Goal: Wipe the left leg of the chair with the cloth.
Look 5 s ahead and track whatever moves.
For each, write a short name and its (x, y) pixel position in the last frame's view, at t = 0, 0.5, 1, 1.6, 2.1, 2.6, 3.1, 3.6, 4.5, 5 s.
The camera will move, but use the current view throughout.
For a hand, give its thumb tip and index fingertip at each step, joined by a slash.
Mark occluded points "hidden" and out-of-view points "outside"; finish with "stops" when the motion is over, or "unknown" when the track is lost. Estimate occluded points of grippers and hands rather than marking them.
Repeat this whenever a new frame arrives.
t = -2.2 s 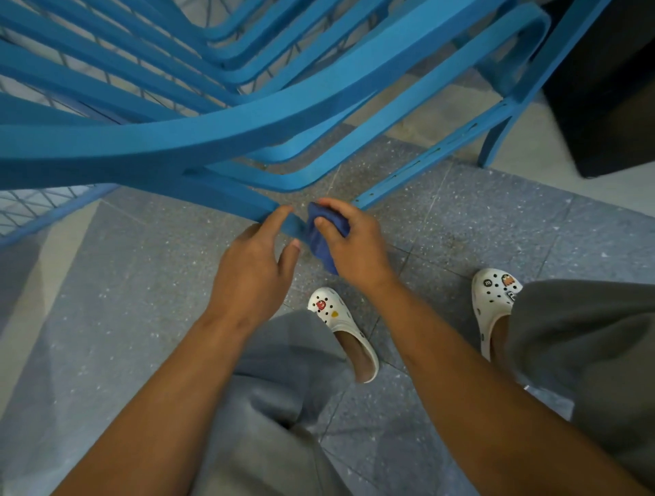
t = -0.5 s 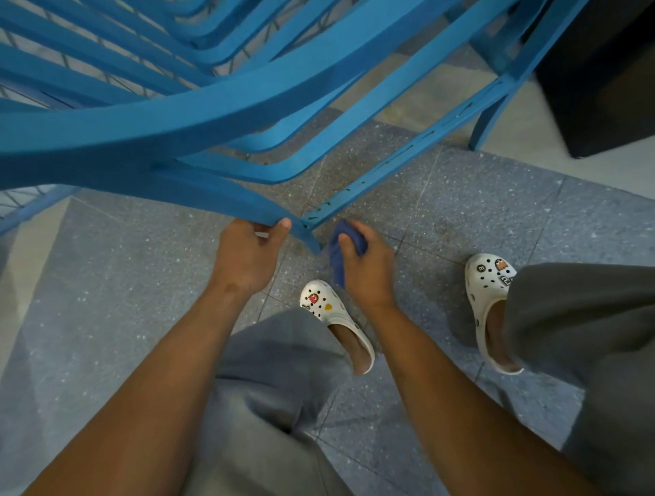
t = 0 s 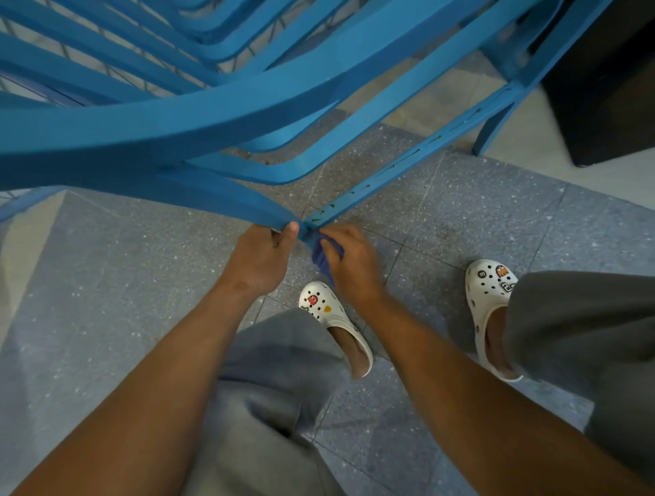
blue-purple cloth: (325, 254) (331, 248) (349, 235) (361, 219) (350, 239) (334, 224) (338, 217) (330, 214) (350, 204) (354, 213)
left hand: (294, 220)/(292, 228) (291, 219)/(286, 231) (291, 218)/(287, 235) (327, 243)/(314, 255) (345, 233)/(353, 226) (342, 233)/(321, 212) (344, 228)/(323, 206) (344, 228)/(324, 215) (354, 212)/(343, 187) (359, 206)/(372, 211)
right hand: (326, 241)/(322, 232) (329, 234)/(329, 233) (345, 226)/(346, 217) (356, 209)/(361, 200) (363, 239)/(344, 227) (318, 107)/(306, 81) (337, 113)/(300, 55) (347, 130)/(312, 51) (403, 70)/(340, 26) (389, 82)/(336, 29)

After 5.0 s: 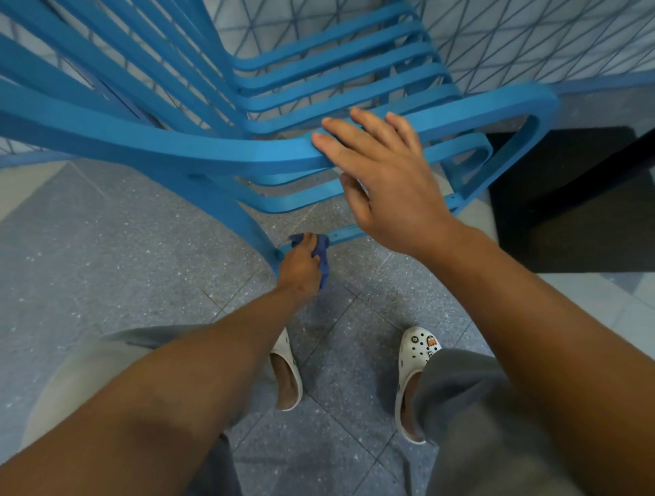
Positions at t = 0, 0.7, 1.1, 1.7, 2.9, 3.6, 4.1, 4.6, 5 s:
blue-purple cloth: (318, 254) (319, 251) (317, 255) (332, 254) (349, 270) (361, 230) (358, 230) (357, 230) (389, 225)
left hand: (324, 249)/(333, 256) (329, 244)/(337, 256) (320, 241)/(319, 272) (327, 250)/(329, 233) (348, 261)/(359, 262) (324, 236)/(324, 232) stops
right hand: (351, 169)/(325, 131) (349, 172)/(324, 133) (349, 173)/(322, 134) (349, 175)/(319, 135) (346, 258)/(339, 253) (357, 226)/(364, 221) (353, 226)/(353, 224) (353, 227)/(352, 227) (388, 217)/(387, 217)

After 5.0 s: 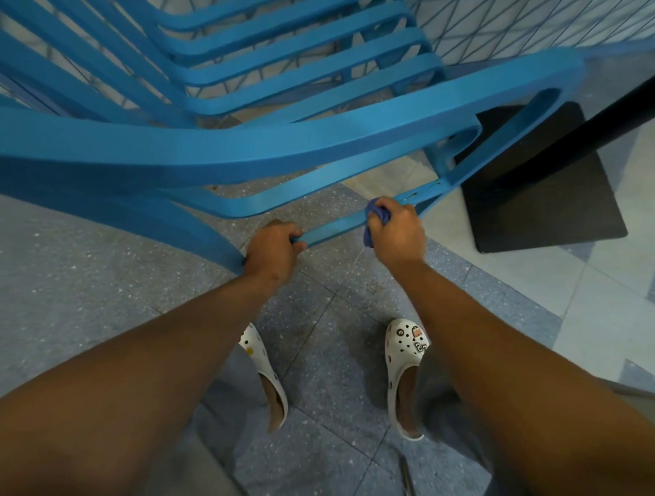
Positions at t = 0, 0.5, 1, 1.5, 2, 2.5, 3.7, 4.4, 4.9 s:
blue-purple cloth: (375, 219) (368, 220) (389, 211) (393, 214) (392, 222) (411, 213) (437, 196) (432, 209) (373, 222)
left hand: (301, 240)/(299, 233) (302, 239)/(298, 236) (303, 239)/(300, 236) (317, 236)/(321, 229) (345, 227)/(362, 206) (345, 227)/(361, 206) (345, 225)/(359, 207) (330, 234)/(340, 216) (311, 242)/(318, 225)
right hand: (374, 210)/(371, 210) (368, 208)/(365, 211) (386, 203)/(384, 201) (392, 207)/(388, 203) (389, 213)/(385, 208) (409, 203)/(405, 198) (445, 185)/(444, 181) (438, 187)/(436, 185) (374, 214)/(375, 211)

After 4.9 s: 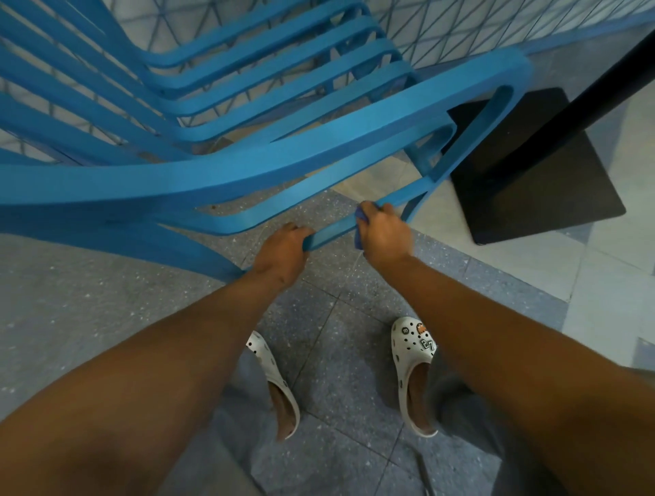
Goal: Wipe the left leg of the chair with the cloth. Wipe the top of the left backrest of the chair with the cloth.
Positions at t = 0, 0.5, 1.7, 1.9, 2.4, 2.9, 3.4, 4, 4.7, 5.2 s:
blue-purple cloth: (361, 225) (368, 242) (488, 168) (490, 209) (371, 289) (405, 300) (313, 350) (154, 359) (178, 320) (123, 273)
blue slatted armchair: (237, 118) (237, 118) (205, 98) (226, 103) (219, 118) (217, 139) (216, 119) (237, 99) (258, 79) (260, 75)
left hand: (305, 250)/(310, 234) (324, 242)/(324, 228) (322, 224)/(276, 175) (301, 240)/(273, 195) (161, 215)/(151, 168) (302, 231)/(158, 254) (211, 215)/(80, 220) (110, 190)/(70, 161) (168, 271)/(123, 203) (61, 212)/(28, 139)
right hand: (362, 218)/(363, 215) (363, 245)/(368, 216) (489, 149)/(512, 169) (486, 194)/(519, 213) (366, 275)/(402, 284) (397, 292)/(426, 279) (283, 313)/(334, 329) (129, 310)/(177, 335) (144, 276)/(153, 282) (110, 214)/(106, 238)

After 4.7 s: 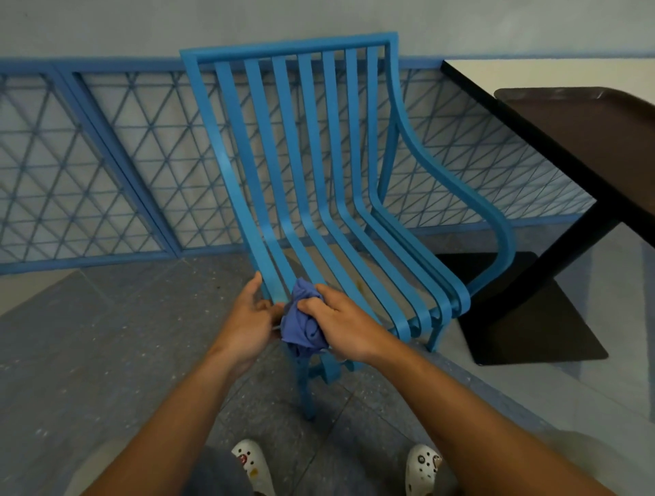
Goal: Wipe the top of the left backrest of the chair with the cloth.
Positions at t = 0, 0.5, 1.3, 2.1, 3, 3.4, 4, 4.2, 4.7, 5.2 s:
blue-purple cloth: (302, 320) (278, 298) (333, 308) (259, 287) (233, 257) (236, 286) (241, 295) (231, 246) (243, 295) (243, 314)
blue slatted armchair: (340, 227) (338, 225) (329, 213) stops
left hand: (285, 307)/(269, 272) (241, 271)/(242, 239) (224, 256)/(220, 237) (214, 257)/(225, 252) (192, 239)/(220, 255) (205, 248)/(221, 251) (195, 244)/(220, 253) (191, 242)/(220, 256) (202, 258)/(222, 263) (208, 268)/(224, 271)
right hand: (298, 295)/(293, 302) (284, 271)/(276, 281) (322, 294)/(323, 282) (242, 278)/(237, 269) (223, 254)/(225, 244) (224, 285)/(223, 273) (229, 292)/(226, 281) (216, 234)/(216, 226) (235, 298)/(233, 284) (231, 318)/(239, 309)

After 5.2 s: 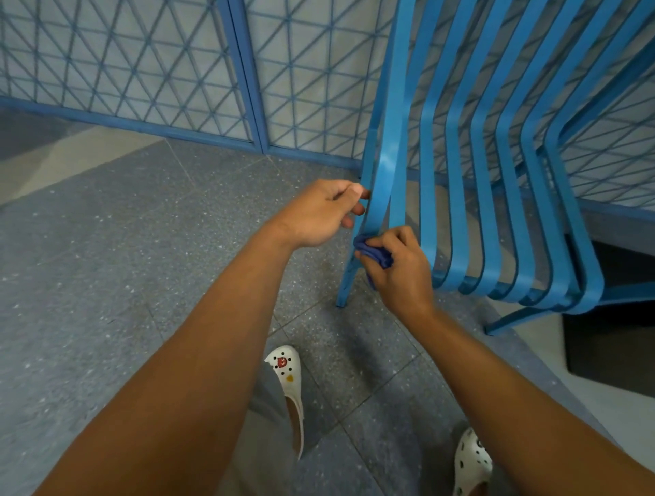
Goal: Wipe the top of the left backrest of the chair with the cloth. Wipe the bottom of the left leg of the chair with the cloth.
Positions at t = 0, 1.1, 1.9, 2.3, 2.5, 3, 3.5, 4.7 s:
blue-purple cloth: (374, 255) (369, 264) (391, 275) (375, 290) (363, 291) (342, 265) (344, 268) (343, 274)
left hand: (359, 186)/(370, 194) (365, 195)/(369, 209) (366, 227)/(355, 242) (396, 262)/(402, 248) (369, 259)/(381, 252) (347, 250)/(345, 248) (349, 257)/(343, 255) (352, 264)/(344, 257)
right hand: (360, 255)/(369, 246) (355, 260)/(362, 254) (388, 251)/(389, 251) (391, 267)/(378, 271) (376, 269)/(370, 274) (383, 222)/(370, 211) (382, 213)/(375, 215) (370, 239)/(366, 222)

